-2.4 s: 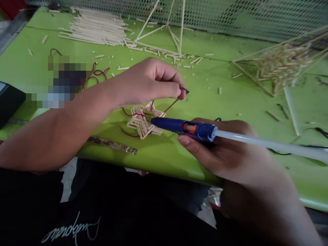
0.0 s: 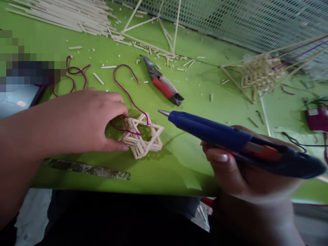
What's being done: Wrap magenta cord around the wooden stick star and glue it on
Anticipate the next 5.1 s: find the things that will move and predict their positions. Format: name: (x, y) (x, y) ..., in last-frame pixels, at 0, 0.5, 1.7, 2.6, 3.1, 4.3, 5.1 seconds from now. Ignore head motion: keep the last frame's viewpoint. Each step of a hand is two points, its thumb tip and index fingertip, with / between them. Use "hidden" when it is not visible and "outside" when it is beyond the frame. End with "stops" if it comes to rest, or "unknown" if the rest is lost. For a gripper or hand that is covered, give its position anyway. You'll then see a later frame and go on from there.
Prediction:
blue hot glue gun: (223, 147) (226, 146) (228, 149) (205, 158) (204, 156) (207, 155) (202, 153)
left hand: (127, 148)/(117, 125) (129, 147)/(118, 125) (132, 145)/(110, 126) (129, 145)/(113, 129) (133, 144)/(119, 127) (132, 144)/(115, 128) (131, 146)/(113, 128)

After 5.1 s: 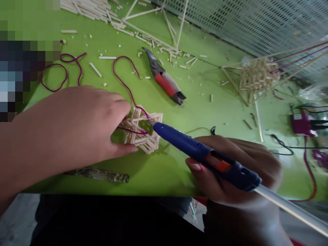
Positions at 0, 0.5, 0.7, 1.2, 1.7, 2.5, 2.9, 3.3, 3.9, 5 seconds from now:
blue hot glue gun: (206, 155) (217, 154) (246, 151) (221, 147) (224, 146) (227, 149) (217, 144) (219, 140) (226, 143) (228, 149)
right hand: (187, 155)/(192, 153) (192, 153)/(196, 154) (207, 149)/(208, 152) (195, 148)/(199, 149) (195, 150)/(199, 148) (192, 150)/(198, 150) (193, 148)/(196, 149) (192, 149)/(197, 148) (195, 148)/(200, 149) (192, 151)/(206, 160)

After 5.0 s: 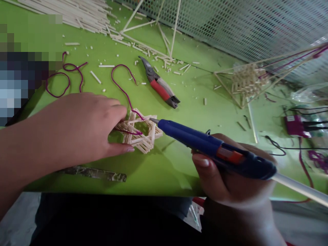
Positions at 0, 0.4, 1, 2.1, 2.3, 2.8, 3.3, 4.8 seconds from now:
blue hot glue gun: (215, 148) (209, 146) (207, 148) (206, 148) (217, 151) (206, 151) (202, 149) (226, 152)
right hand: (184, 151)/(197, 160) (182, 150)/(195, 160) (181, 150)/(193, 161) (183, 153)/(193, 162) (185, 153)/(196, 161) (183, 156)/(182, 153) (175, 154)/(182, 153) (184, 156)/(188, 155)

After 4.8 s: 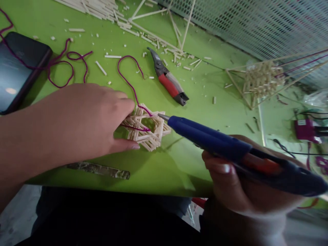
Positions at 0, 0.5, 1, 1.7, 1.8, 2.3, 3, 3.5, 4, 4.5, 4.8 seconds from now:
blue hot glue gun: (241, 153) (234, 151) (221, 148) (213, 152) (216, 152) (210, 152) (205, 151) (221, 146) (221, 162) (206, 154) (218, 153)
right hand: (192, 155)/(196, 154) (191, 153)/(194, 151) (188, 153)/(193, 148) (184, 154)/(188, 152) (186, 154)/(190, 152) (180, 157)/(183, 151) (184, 154)/(187, 151) (192, 149)/(196, 150) (191, 159)/(194, 156) (182, 155)/(187, 152) (188, 155)/(191, 153)

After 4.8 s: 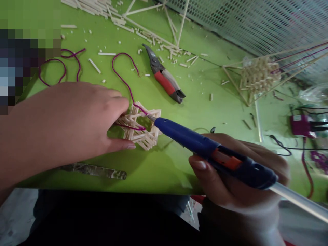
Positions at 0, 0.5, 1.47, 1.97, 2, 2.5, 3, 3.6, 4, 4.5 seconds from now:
blue hot glue gun: (214, 152) (207, 152) (212, 147) (214, 151) (214, 151) (221, 145) (209, 148) (216, 144) (214, 147) (223, 144)
right hand: (185, 154)/(187, 152) (179, 154)/(184, 150) (190, 150)/(193, 151) (182, 153)/(189, 151) (181, 153)/(189, 151) (186, 153)/(193, 149) (181, 152)/(185, 149) (183, 151)/(189, 146) (180, 154)/(187, 149) (186, 149)/(191, 148)

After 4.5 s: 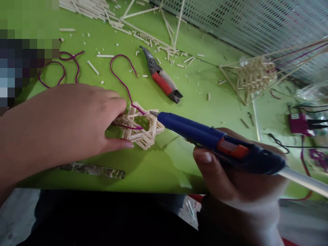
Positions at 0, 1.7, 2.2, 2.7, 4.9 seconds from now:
blue hot glue gun: (218, 142) hidden (279, 77) (244, 76) (236, 90)
wooden stick star: (140, 126) (139, 127) (125, 130) (122, 131) (122, 131)
left hand: (126, 142)/(108, 121) (126, 143)/(105, 123) (106, 132)/(111, 109) (115, 116)/(111, 98) (86, 87)/(96, 87)

